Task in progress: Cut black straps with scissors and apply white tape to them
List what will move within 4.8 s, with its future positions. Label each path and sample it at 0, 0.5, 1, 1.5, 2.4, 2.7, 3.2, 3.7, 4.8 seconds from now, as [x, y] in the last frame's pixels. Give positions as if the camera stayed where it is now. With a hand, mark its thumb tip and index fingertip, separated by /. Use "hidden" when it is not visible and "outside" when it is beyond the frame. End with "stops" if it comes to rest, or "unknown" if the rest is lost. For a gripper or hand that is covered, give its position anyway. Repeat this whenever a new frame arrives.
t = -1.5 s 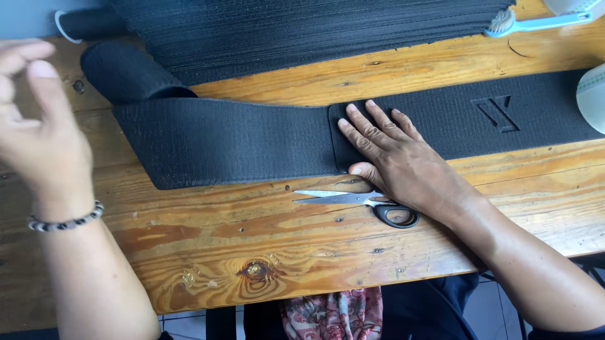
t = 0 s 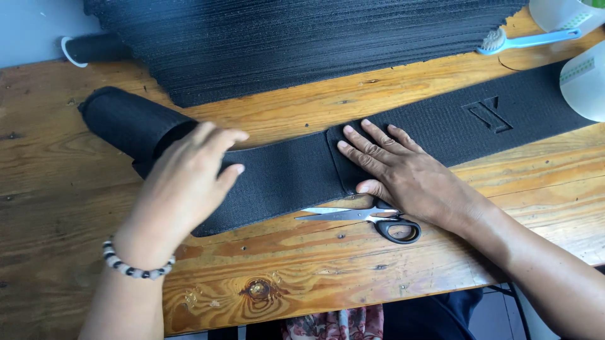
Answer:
partly rolled black strap: [246, 184] [246, 184] [203, 168] [203, 172] [198, 173] [199, 171] [201, 169] stops
left hand: [237, 169]/[242, 139] [324, 160]/[326, 116] [321, 137]/[330, 118] [322, 138]/[327, 127] [329, 135]/[321, 138] [330, 134]/[324, 132] [337, 134]/[325, 138] stops

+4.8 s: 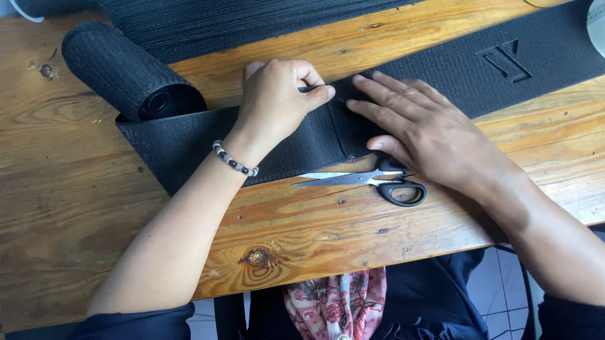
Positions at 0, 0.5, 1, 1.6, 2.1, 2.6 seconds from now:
black-handled scissors: [367, 178] [381, 183] [390, 193] [431, 221] [391, 225] [377, 199]
right hand: [369, 148]/[351, 104] [402, 207]/[413, 172] [420, 207]/[425, 179] [450, 269]/[437, 263] [430, 250]/[398, 288] [412, 211]/[381, 259]

